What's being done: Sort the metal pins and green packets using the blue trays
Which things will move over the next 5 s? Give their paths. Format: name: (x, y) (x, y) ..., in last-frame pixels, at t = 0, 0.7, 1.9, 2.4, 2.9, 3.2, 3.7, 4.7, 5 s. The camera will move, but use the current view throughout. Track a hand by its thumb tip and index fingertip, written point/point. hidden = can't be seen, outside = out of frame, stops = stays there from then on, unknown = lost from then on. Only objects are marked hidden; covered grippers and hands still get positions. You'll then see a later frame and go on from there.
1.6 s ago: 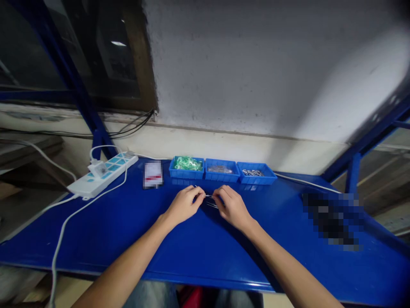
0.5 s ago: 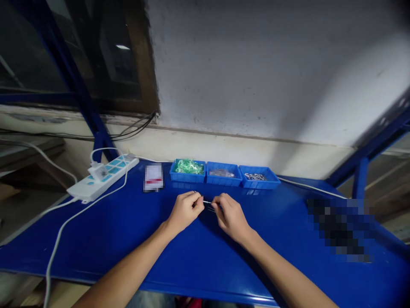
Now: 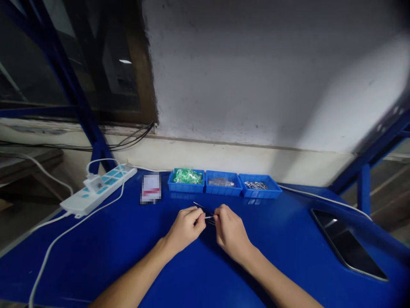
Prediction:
thin metal pin: (208, 217) (205, 211) (203, 215) (205, 212) (208, 213) (200, 208) (201, 205) (227, 199) (227, 199)
left hand: (202, 213)/(199, 227) (210, 218)/(212, 221) (205, 212)/(200, 225) (209, 216)/(211, 213) (204, 209)/(203, 220) (195, 204)/(199, 206) (198, 203)/(199, 205) (199, 205)/(201, 204) (206, 210)/(203, 199)
right hand: (217, 216)/(215, 220) (217, 215)/(220, 225) (215, 222)/(215, 224) (217, 220)/(217, 226) (216, 220)/(213, 217) (253, 194)/(252, 196) (226, 205)/(225, 200) (231, 200)/(230, 204) (235, 197)/(231, 202)

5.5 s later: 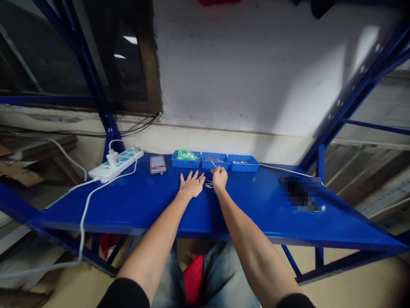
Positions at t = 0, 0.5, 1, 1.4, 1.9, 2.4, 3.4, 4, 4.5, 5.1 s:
thin metal pin: (214, 165) (208, 165) (206, 168) (206, 168) (205, 168) (204, 171) (204, 172) (205, 172) (207, 166) (207, 168)
left hand: (204, 177)/(204, 173) (204, 181)/(205, 174) (199, 183)/(203, 183) (202, 182)/(204, 184) (204, 193)/(204, 175) (202, 185)/(203, 177) (203, 188)/(204, 187) (204, 188)/(203, 188) (203, 186)/(203, 185) (199, 182)/(203, 181)
right hand: (220, 166)/(214, 170) (212, 168)/(207, 171) (210, 166)/(208, 173) (209, 166)/(206, 173) (210, 166)/(207, 173) (207, 168)/(207, 177) (209, 170)/(208, 177) (209, 170)/(208, 177) (211, 165)/(209, 172) (212, 166)/(210, 173)

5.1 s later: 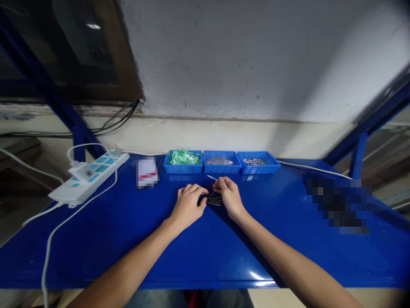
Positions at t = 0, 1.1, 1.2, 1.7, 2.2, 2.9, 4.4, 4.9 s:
thin metal pin: (213, 179) (203, 189) (204, 190) (205, 187) (204, 188) (204, 189) (207, 195) (206, 195)
left hand: (203, 197)/(207, 196) (199, 185)/(200, 191) (200, 186)/(201, 190) (199, 186)/(199, 191) (199, 186)/(200, 189) (199, 186)/(199, 191) (204, 195)/(206, 197) (204, 197)/(202, 202)
right hand: (219, 176)/(217, 185) (209, 191)/(207, 192) (209, 190)/(207, 193) (210, 190)/(208, 191) (211, 190)/(208, 193) (209, 192)/(208, 195) stops

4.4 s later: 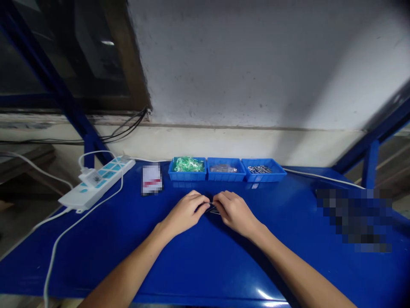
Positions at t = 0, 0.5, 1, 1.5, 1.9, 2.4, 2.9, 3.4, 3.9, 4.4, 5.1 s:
left hand: (207, 204)/(210, 206) (207, 205)/(205, 210) (205, 199)/(204, 206) (209, 206)/(210, 208) (206, 201)/(205, 212) (208, 204)/(210, 203) (206, 201)/(209, 204) (205, 198)/(205, 207) (207, 206)/(210, 207) (205, 201)/(206, 207) (206, 202)/(209, 202)
right hand: (216, 202)/(214, 204) (215, 203)/(213, 205) (213, 204)/(213, 206) (216, 206)/(216, 212) (215, 206)/(210, 201) (218, 204)/(213, 202) (217, 211)/(209, 207) (216, 212)/(208, 213) (218, 209)/(212, 208) (215, 206)/(212, 203) (215, 204)/(213, 209)

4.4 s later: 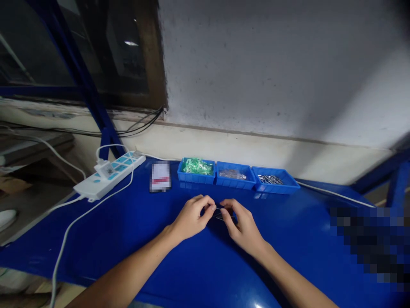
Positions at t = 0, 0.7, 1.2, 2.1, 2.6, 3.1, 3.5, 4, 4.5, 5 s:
right hand: (224, 213)/(221, 208) (224, 210)/(222, 215) (221, 213)/(219, 211) (222, 214)/(216, 212) (222, 216)/(216, 216) (225, 210)/(222, 209) (223, 210)/(221, 210) (222, 213)/(217, 206) (221, 212)/(218, 211) (223, 209)/(222, 207)

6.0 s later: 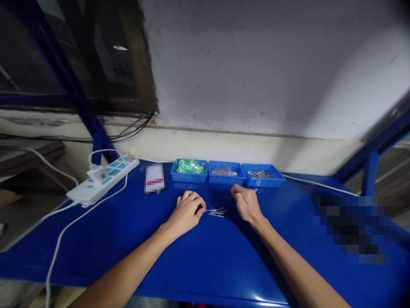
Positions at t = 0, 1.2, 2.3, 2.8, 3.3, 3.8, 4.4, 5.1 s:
thin metal pin: (210, 210) (209, 201) (213, 206) (212, 204) stops
left hand: (204, 209)/(205, 210) (201, 197)/(204, 192) (206, 203)/(208, 205) (204, 204)/(210, 206) (202, 207)/(210, 210) (199, 205)/(206, 210) (200, 204)/(207, 209) (204, 199)/(206, 204)
right hand: (239, 192)/(232, 196) (224, 204)/(221, 204) (214, 208)/(215, 210) (216, 204)/(215, 207) (216, 206)/(216, 212) (217, 203)/(213, 205) (217, 206)/(219, 212) (215, 204)/(214, 207)

